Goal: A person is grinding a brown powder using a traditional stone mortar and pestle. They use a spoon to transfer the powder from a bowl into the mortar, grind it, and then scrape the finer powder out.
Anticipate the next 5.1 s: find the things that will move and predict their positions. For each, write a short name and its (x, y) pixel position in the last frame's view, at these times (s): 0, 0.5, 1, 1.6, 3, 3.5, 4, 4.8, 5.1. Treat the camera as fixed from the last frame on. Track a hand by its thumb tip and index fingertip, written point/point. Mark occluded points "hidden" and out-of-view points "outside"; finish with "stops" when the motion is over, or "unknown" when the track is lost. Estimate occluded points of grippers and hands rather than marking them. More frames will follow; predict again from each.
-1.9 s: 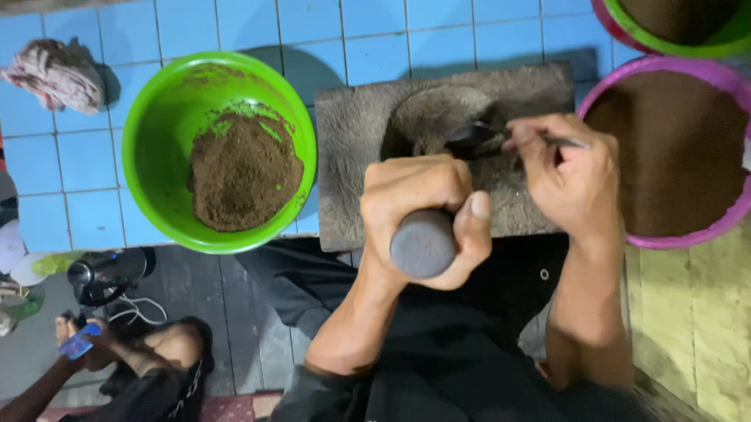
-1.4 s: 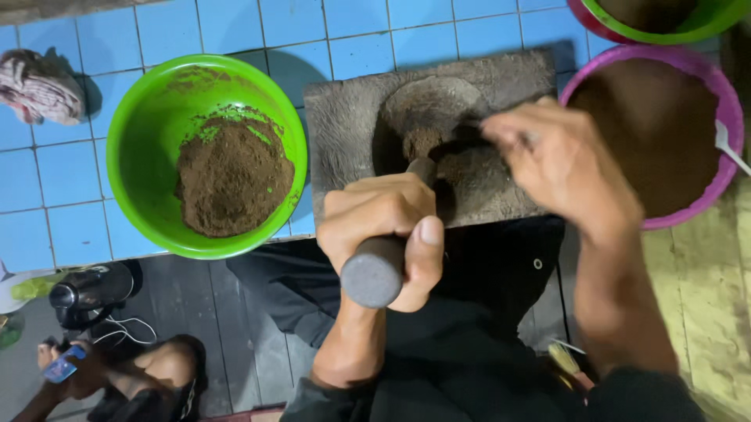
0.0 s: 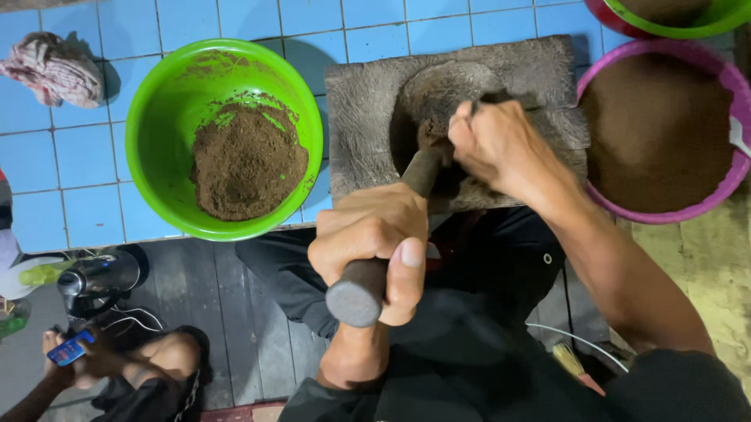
dark grey pestle: (398, 216) (396, 204) (421, 194) (434, 168) (474, 169) (464, 165) (452, 159) (407, 167) (387, 169)
metal spoon: (460, 131) (481, 119) (467, 124) (475, 124) (518, 92) (517, 98) (513, 95) (483, 112) (475, 102)
left hand: (417, 236)/(393, 264) (411, 227)/(388, 261) (439, 219)/(403, 251) (460, 182)/(419, 222) (534, 190)/(478, 221) (512, 172)/(470, 202) (488, 139)/(459, 182) (435, 155)/(413, 192) (435, 143)/(400, 193)
right hand: (462, 112)/(475, 159) (492, 126)/(486, 123) (465, 120)/(487, 146) (473, 132)/(476, 142) (529, 79)/(512, 87) (528, 87)/(511, 94) (522, 89)/(505, 99) (494, 110)/(484, 108) (485, 124)/(468, 105)

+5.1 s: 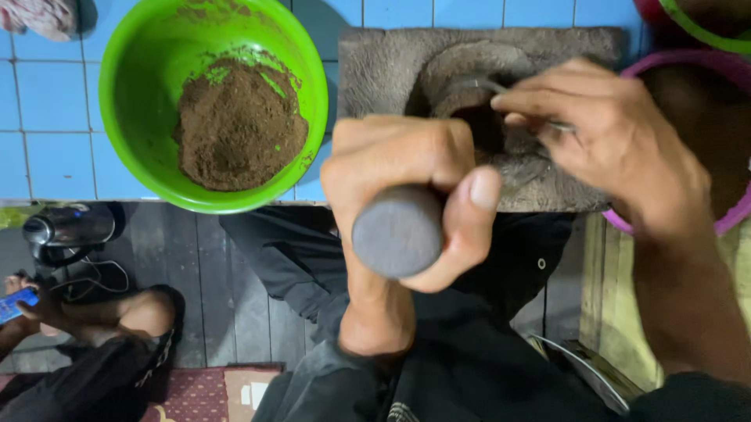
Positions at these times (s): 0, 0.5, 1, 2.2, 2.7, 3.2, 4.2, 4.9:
dark grey pestle: (422, 185) (380, 189) (374, 201) (375, 202) (405, 196) (412, 188) (395, 114) (383, 118)
metal spoon: (507, 96) (503, 133) (537, 123) (523, 100) (511, 124) (500, 122) (515, 100) (546, 93)
left hand: (500, 166)/(430, 212) (396, 211)/(375, 244) (370, 233)/(360, 262) (376, 227)/(356, 259) (467, 223)/(421, 259) (500, 185)/(442, 224) (300, 66)/(341, 50) (494, 160)/(517, 154)
right hand: (513, 122)/(499, 98) (515, 140)/(507, 149) (551, 132)/(539, 126) (543, 71)/(528, 102) (536, 139)/(512, 119) (497, 134)/(486, 115) (532, 89)/(524, 101) (566, 94)/(539, 96)

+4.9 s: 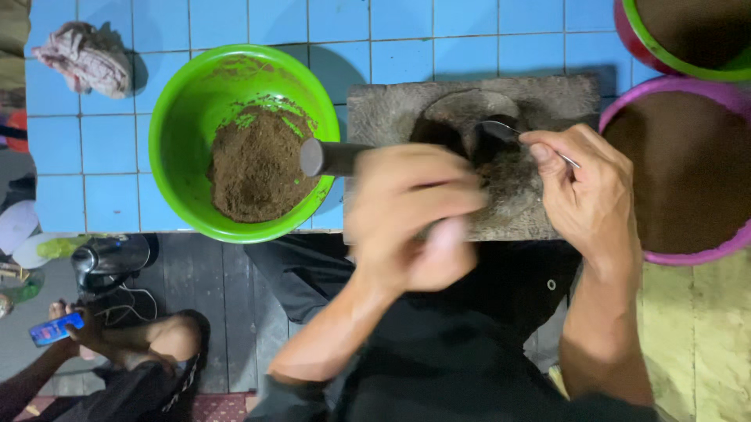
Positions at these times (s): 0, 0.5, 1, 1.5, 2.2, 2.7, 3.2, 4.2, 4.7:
dark grey pestle: (385, 162) (385, 162) (385, 162) (394, 157) (423, 192) (410, 195) (410, 200) (485, 157) (524, 145)
metal spoon: (526, 140) (514, 115) (516, 156) (506, 142) (483, 173) (496, 138) (503, 171) (535, 96) (540, 31)
left hand: (459, 211)/(482, 203) (473, 145)/(496, 143) (469, 153)/(489, 158) (328, 107)/(311, 101) (434, 207)/(454, 222) (415, 208)/(427, 209) (421, 231)/(439, 236) (542, 175)/(537, 149) (592, 147)/(560, 78)
right hand: (541, 141)/(521, 142) (513, 100)/(537, 140) (534, 149)/(524, 155) (515, 155)/(504, 140) (492, 175)/(489, 185) (506, 152)/(495, 135) (510, 173)/(513, 180) (541, 95)/(526, 85) (578, 141)/(564, 114)

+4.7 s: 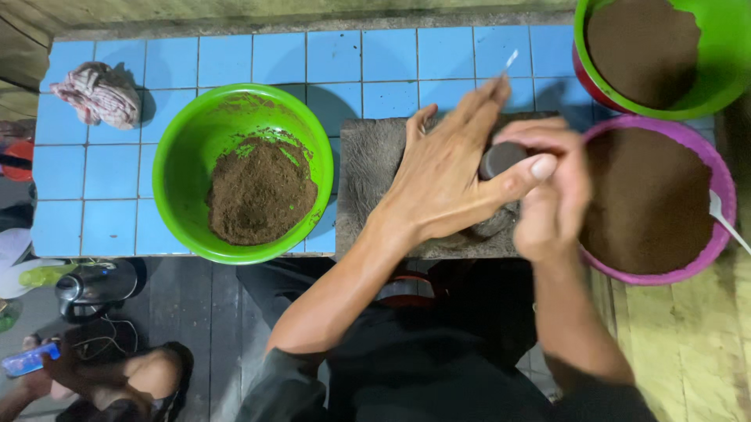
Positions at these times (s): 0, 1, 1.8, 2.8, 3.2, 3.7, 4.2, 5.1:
dark grey pestle: (490, 171) (503, 180) (564, 252) (565, 251) (560, 249) (558, 250) (491, 199) (486, 182)
metal spoon: (495, 80) (395, 153) (428, 186) (432, 187) (444, 174) (433, 202) (394, 160) (396, 159)
left hand: (536, 170)/(518, 116) (399, 162)/(405, 148) (433, 189)/(440, 176) (436, 187)/(435, 190) (435, 167)/(443, 182) (433, 209)/(431, 214) (401, 162)/(412, 151) (402, 163)/(412, 152)
right hand: (532, 166)/(520, 145) (519, 142)/(525, 176) (675, 314)/(640, 327) (676, 315)/(637, 327) (675, 309)/(636, 320) (671, 306)/(639, 319) (504, 167)/(512, 196) (519, 155)/(519, 174)

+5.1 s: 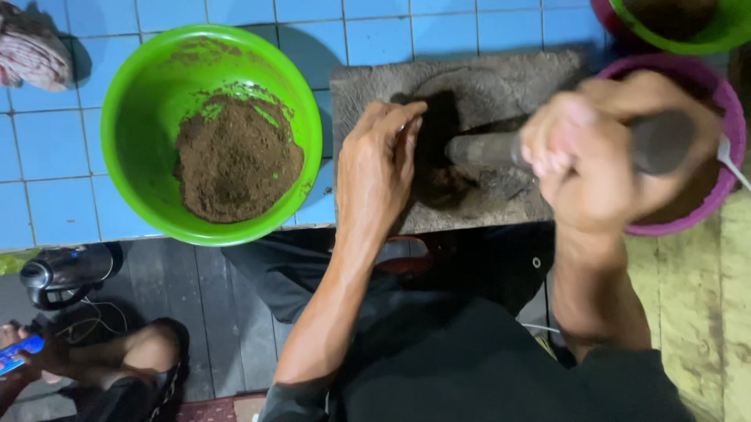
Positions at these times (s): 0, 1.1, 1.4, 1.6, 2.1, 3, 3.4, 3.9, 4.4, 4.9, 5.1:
dark grey pestle: (546, 147) (530, 156) (515, 145) (561, 141) (537, 154) (623, 223) (617, 221) (629, 236) (641, 242) stops
metal spoon: (406, 117) (401, 119) (403, 117) (405, 116) (404, 115) (477, 183) (471, 145) (496, 156) (500, 153) (486, 143) (468, 147)
left hand: (415, 122)/(426, 108) (408, 119)/(420, 104) (408, 117)/(419, 102) (408, 116)/(419, 99) (409, 115)/(422, 98) (469, 178)/(482, 170) (437, 135)/(467, 135) (463, 155)/(498, 149) (494, 169)/(508, 142) (471, 133)/(489, 122) (461, 142)/(460, 159)
right hand: (581, 107)/(581, 133) (560, 105)/(552, 142) (524, 103)/(529, 136) (729, 190)/(606, 168) (555, 132)/(561, 153) (645, 271)/(689, 300) (728, 274)/(696, 292) (650, 281)/(708, 316) outside/(720, 322) outside/(707, 326) outside/(705, 324)

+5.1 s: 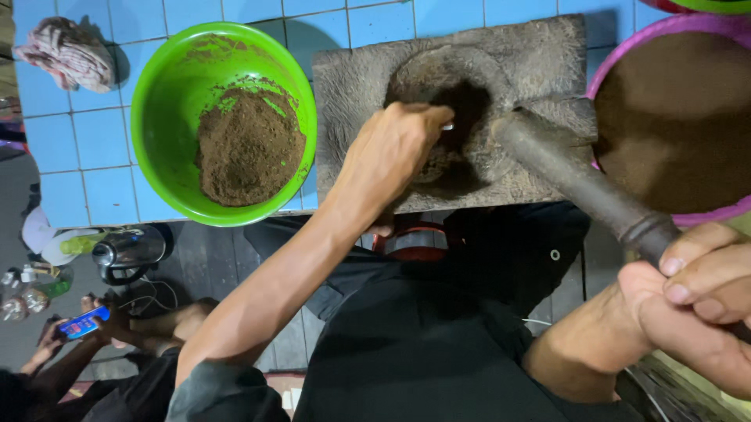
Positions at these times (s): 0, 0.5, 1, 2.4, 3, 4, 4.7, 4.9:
dark grey pestle: (631, 219) (629, 217) (626, 216) (490, 133) (464, 107) (449, 108) (473, 124) (476, 114)
metal spoon: (444, 123) (407, 155) (444, 98) (385, 101) (376, 106) (378, 103) (379, 104) (384, 100)
left hand: (434, 117)/(438, 136) (393, 167)/(412, 132) (437, 89)/(455, 64) (382, 110)/(391, 93) (376, 111)/(387, 91) stops
right hand: outside/(705, 315) (700, 257)/(696, 305) outside/(717, 315) (504, 88)/(517, 122) (581, 131)/(499, 55) (422, 71)/(441, 105) (492, 83)/(502, 107) (505, 74)/(491, 134)

